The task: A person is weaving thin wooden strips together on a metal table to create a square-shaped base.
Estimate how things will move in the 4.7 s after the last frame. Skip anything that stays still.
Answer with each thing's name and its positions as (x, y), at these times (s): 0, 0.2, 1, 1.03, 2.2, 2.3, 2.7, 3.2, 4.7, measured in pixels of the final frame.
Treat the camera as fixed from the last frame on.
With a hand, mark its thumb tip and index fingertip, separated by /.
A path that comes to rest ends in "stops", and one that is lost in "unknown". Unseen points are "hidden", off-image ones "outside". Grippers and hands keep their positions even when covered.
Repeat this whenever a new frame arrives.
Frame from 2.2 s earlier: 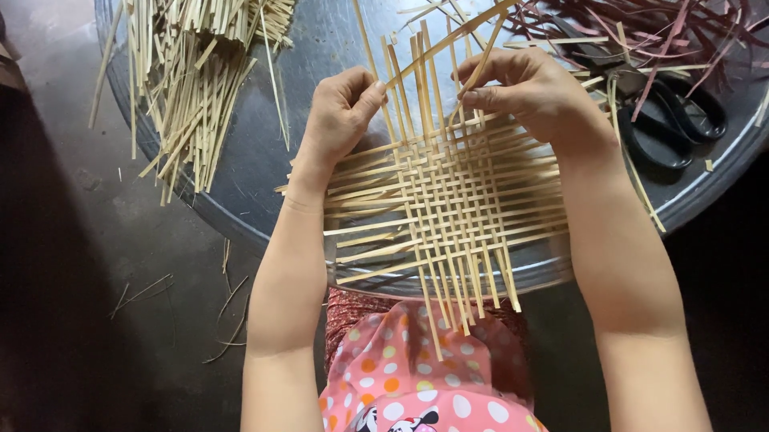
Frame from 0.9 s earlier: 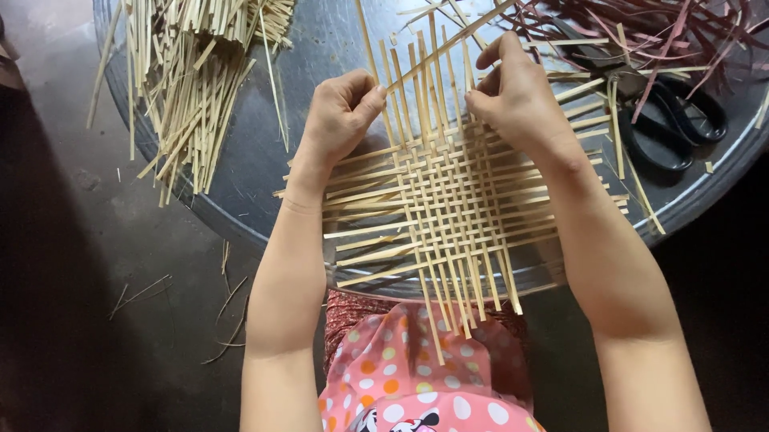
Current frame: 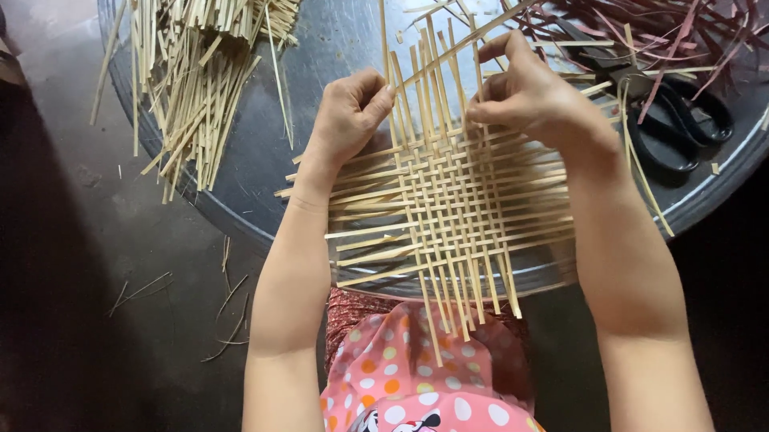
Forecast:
thin wooden strip: (449, 53) (451, 53) (450, 53) (449, 53) (454, 49) (455, 47) (451, 49) (454, 48) (436, 93)
left hand: (393, 90)/(371, 111) (394, 88)/(371, 112) (392, 89)/(372, 111) (392, 89)/(371, 112) (393, 88)/(372, 112) (393, 88)/(373, 112) (392, 88)/(375, 113) (393, 88)/(376, 113) (451, 164)/(427, 120)
right hand: (470, 111)/(479, 66) (486, 131)/(475, 69) (475, 120)/(477, 53) (481, 106)/(487, 47) (459, 105)/(462, 114) (468, 102)/(469, 112) (481, 102)/(481, 105) (472, 101)/(481, 103) (469, 94)/(461, 94)

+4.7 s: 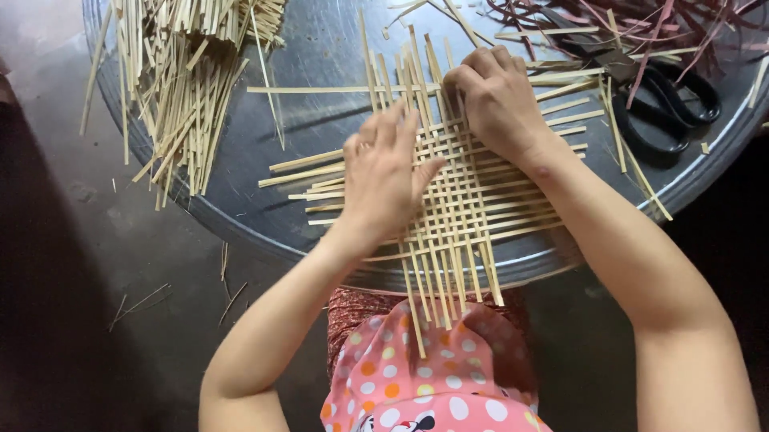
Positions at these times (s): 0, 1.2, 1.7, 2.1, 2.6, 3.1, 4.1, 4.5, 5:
woven wooden strip base: (440, 192) (434, 189) (434, 192) (432, 191) (428, 180) (417, 223) (422, 222) (419, 217) (413, 217)
thin wooden strip: (427, 88) (428, 120) (428, 125) (431, 125) (432, 116) (411, 162) (411, 158) (409, 156) (404, 153)
left hand: (443, 156)/(418, 114) (433, 152)/(405, 124) (433, 151)/(402, 135) (414, 129)/(402, 116) (344, 139)/(339, 121) (357, 184)/(351, 182) (346, 289)/(343, 280) (337, 343)/(337, 338) (351, 359)/(354, 356)
right hand: (459, 87)/(452, 88) (454, 118)/(440, 111) (452, 120)/(445, 118) (467, 105)/(450, 95) (418, 259)/(412, 209) (434, 305)/(415, 259) (509, 278)/(488, 274) (484, 256)/(474, 256) (454, 252)/(454, 250)

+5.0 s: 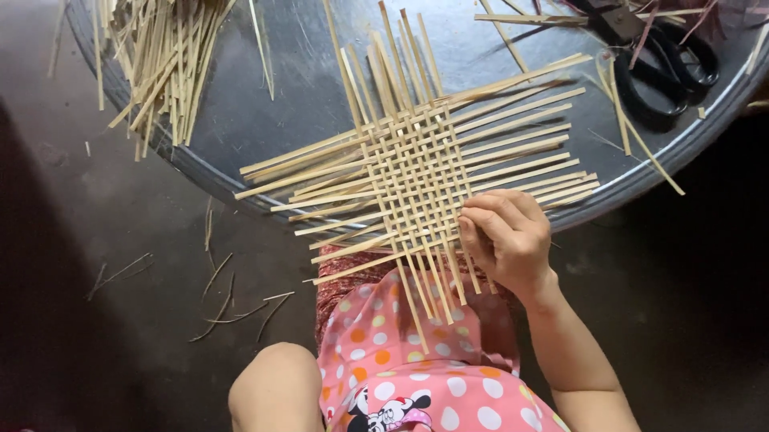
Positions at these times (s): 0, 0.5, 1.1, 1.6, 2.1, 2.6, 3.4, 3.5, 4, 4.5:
left hand: (343, 331)/(346, 328) (425, 243)/(404, 214) (431, 232)/(401, 201) (428, 230)/(405, 196) (426, 233)/(408, 201) (426, 240)/(407, 208) (418, 255)/(383, 217) (418, 256)/(383, 218) (417, 257)/(382, 215) (417, 255)/(386, 203)
right hand: (460, 219)/(459, 217) (440, 214)/(438, 198) (436, 212)/(442, 188) (440, 211)/(427, 190) (436, 218)/(415, 197) (442, 211)/(423, 192) (418, 249)/(410, 210) (418, 249)/(408, 210) (418, 248)/(408, 212) (400, 239)/(410, 201)

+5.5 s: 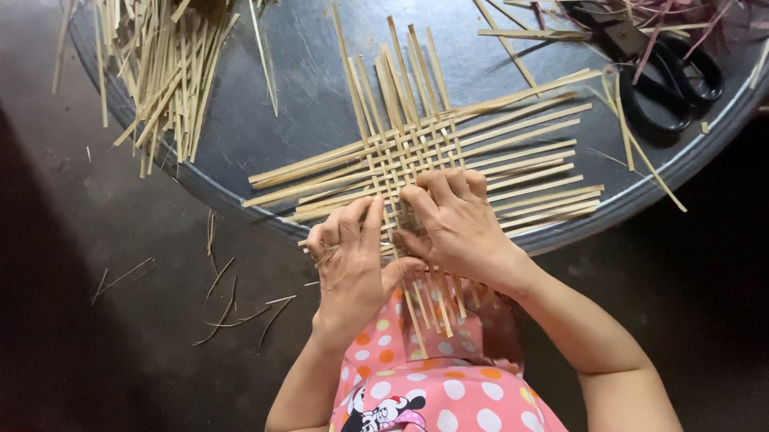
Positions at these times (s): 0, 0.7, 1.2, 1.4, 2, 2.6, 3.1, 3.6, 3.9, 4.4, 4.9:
left hand: (424, 262)/(384, 200) (423, 264)/(385, 208) (423, 267)/(383, 201) (423, 264)/(382, 196) (424, 265)/(390, 193) (414, 248)/(388, 201) (381, 205)/(380, 212) (387, 208)/(384, 204) (377, 203)/(379, 197) (402, 213)/(383, 190) (400, 215)/(385, 195)
right hand: (400, 236)/(406, 196) (397, 234)/(408, 202) (400, 229)/(404, 190) (398, 225)/(401, 190) (396, 224)/(410, 196) (406, 216)/(409, 195) (407, 205)/(407, 199) (413, 206)/(406, 197) (421, 197)/(412, 186) (413, 200)/(397, 189) (408, 200)/(396, 193)

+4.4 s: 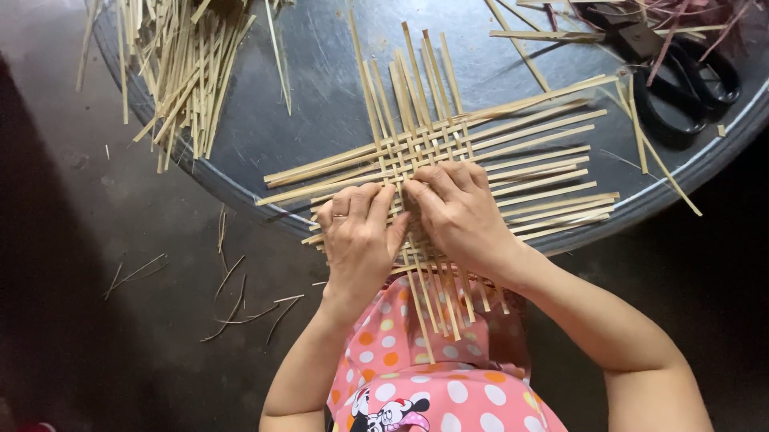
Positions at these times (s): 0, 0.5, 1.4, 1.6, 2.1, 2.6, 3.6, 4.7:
left hand: (411, 212)/(392, 188) (409, 214)/(394, 193) (405, 201)/(393, 168) (413, 204)/(391, 167) (410, 204)/(395, 176) (411, 205)/(396, 179) (415, 200)/(387, 163) (415, 197)/(394, 164)
right hand: (422, 199)/(406, 188) (417, 199)/(405, 192) (464, 171)/(452, 159) (421, 176)/(415, 165) (414, 179)/(407, 170) (415, 181)/(413, 173) (429, 168)/(421, 154) (430, 172)/(422, 161)

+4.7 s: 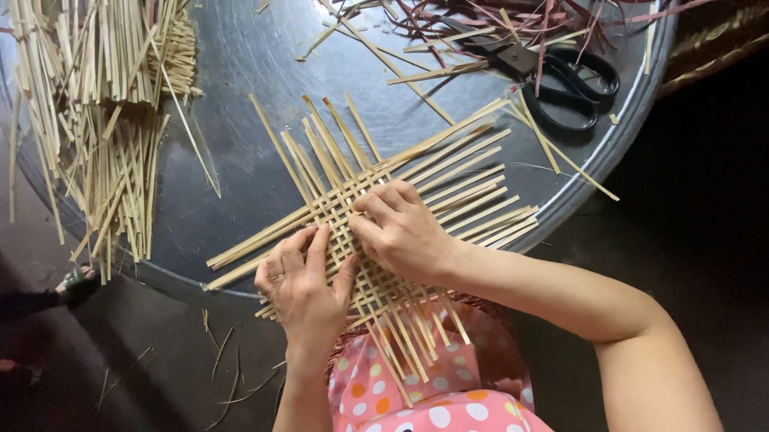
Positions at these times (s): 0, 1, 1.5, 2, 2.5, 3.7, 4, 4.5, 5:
left hand: (355, 254)/(327, 228) (354, 252)/(328, 227) (356, 253)/(329, 228) (356, 252)/(328, 228) (356, 253)/(329, 228) (357, 252)/(329, 228) (357, 252)/(329, 227) (358, 251)/(331, 226) (371, 282)/(338, 248)
right hand: (360, 229)/(350, 220) (359, 227)/(347, 217) (360, 226)/(351, 217) (358, 226)/(355, 221) (358, 227)/(354, 219) (358, 227)/(356, 221) (358, 228)/(355, 221) (395, 202)/(385, 190) (456, 226)/(458, 193)

